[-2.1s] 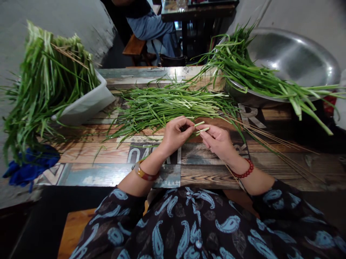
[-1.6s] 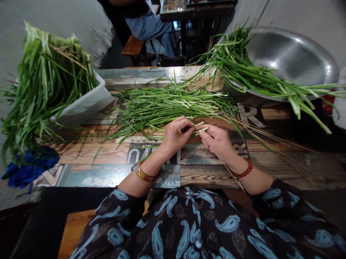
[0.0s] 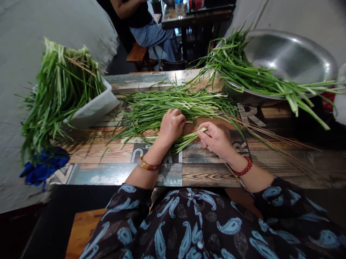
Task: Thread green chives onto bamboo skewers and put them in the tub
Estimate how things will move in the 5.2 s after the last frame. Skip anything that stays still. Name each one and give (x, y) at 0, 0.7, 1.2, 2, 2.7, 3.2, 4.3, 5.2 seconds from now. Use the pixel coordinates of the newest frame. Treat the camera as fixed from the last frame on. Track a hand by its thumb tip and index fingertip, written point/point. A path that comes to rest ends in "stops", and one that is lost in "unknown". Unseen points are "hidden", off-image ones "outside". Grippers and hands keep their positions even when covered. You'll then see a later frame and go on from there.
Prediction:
bamboo skewer with threaded chives: (194, 135) (196, 134) (196, 134) (196, 134) (199, 130) (193, 125) (193, 137) (192, 138)
green chive stalk: (184, 122) (194, 125) (194, 125) (195, 126) (197, 128) hidden hidden hidden
left hand: (184, 121)/(185, 123) (196, 125)/(196, 127) (196, 126)/(196, 129) (196, 128)/(196, 130) (201, 132)/(202, 133) (195, 124)/(193, 133) (183, 115)/(185, 116) (181, 106)/(182, 108)
right hand: (197, 132)/(199, 131) (199, 128)/(198, 129) (199, 129)/(198, 130) (199, 130)/(199, 122) (200, 130)/(201, 124) (199, 133)/(199, 136) (200, 129)/(199, 131) (200, 129)/(198, 130)

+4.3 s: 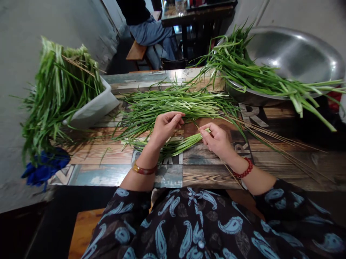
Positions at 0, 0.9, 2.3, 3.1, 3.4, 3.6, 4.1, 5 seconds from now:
left hand: (184, 116)/(186, 118) (181, 107)/(183, 110) (199, 129)/(198, 130) stops

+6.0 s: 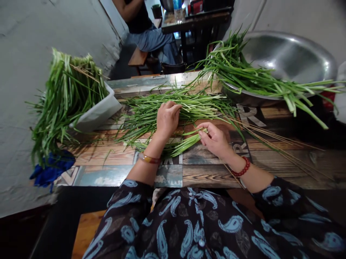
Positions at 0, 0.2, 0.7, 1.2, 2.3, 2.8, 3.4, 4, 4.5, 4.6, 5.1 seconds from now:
left hand: (179, 109)/(183, 107) (181, 108)/(183, 109) (194, 123)/(194, 125) (199, 126)/(197, 128) (196, 126)/(195, 129) (198, 126)/(201, 127) (193, 123)/(196, 123) (184, 112)/(184, 114) (193, 124)/(194, 122) (196, 126)/(197, 125) (193, 124)/(198, 125)
right hand: (199, 132)/(196, 130) (199, 132)/(196, 129) (200, 131)/(196, 126) (201, 129)/(198, 127) (201, 128)/(201, 120) (202, 128)/(200, 125) (201, 128)/(200, 129) (199, 130)/(198, 131) (199, 130)/(197, 129) stops

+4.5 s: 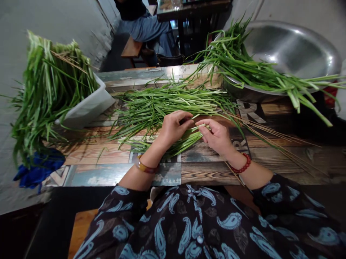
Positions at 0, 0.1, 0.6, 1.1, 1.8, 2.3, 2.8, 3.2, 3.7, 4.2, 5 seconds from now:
green chive stalk: (192, 119) (193, 120) (192, 119) (195, 122) (196, 121) (198, 125) hidden hidden hidden hidden hidden
left hand: (192, 121)/(192, 119) (195, 122)/(195, 122) (192, 121)/(197, 122) (196, 123)/(196, 125) (195, 123)/(197, 126) (197, 127)/(199, 130) (198, 128)/(198, 134) (193, 128)/(192, 133) (158, 116)/(159, 119) (183, 99)/(184, 101) (193, 124)/(193, 125)
right hand: (199, 127)/(196, 126) (199, 126)/(197, 126) (200, 125)/(197, 125) (201, 125)/(197, 125) (201, 125)/(197, 125) (201, 124)/(200, 119) (201, 125)/(199, 124) (200, 125)/(198, 129) stops

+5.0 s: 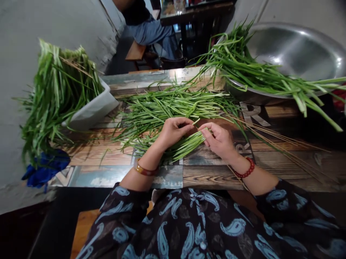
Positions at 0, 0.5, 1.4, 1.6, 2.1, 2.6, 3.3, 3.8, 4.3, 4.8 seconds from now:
green chive stalk: (193, 124) (194, 127) (195, 127) (195, 127) (196, 129) (196, 130) hidden hidden hidden hidden
left hand: (195, 127)/(195, 128) (195, 130)/(199, 131) (195, 129)/(197, 130) (195, 129)/(197, 130) (195, 132)/(198, 134) (194, 131)/(196, 135) (186, 118)/(188, 116) (200, 110)/(199, 111) (189, 125)/(191, 124) (194, 127)/(193, 129)
right hand: (201, 130)/(198, 132) (201, 131)/(197, 130) (201, 130)/(197, 130) (201, 131)/(197, 130) (201, 130)/(199, 126) (200, 132)/(197, 123) (198, 132)/(198, 131) (199, 131)/(197, 131) stops

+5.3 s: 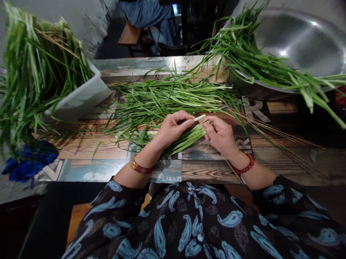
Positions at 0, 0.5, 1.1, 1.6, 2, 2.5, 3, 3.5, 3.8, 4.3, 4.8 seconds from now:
left hand: (196, 121)/(198, 123) (196, 122)/(196, 124) (198, 124)/(198, 127) (198, 128)/(198, 131) (192, 120)/(194, 120) (191, 106)/(190, 108) (193, 118)/(195, 118) (196, 120)/(199, 122) stops
right hand: (203, 123)/(198, 122) (203, 124)/(198, 123) (202, 124)/(202, 111) (200, 126)/(200, 123) (200, 125)/(200, 124) (200, 124)/(200, 123) (202, 124)/(201, 122) stops

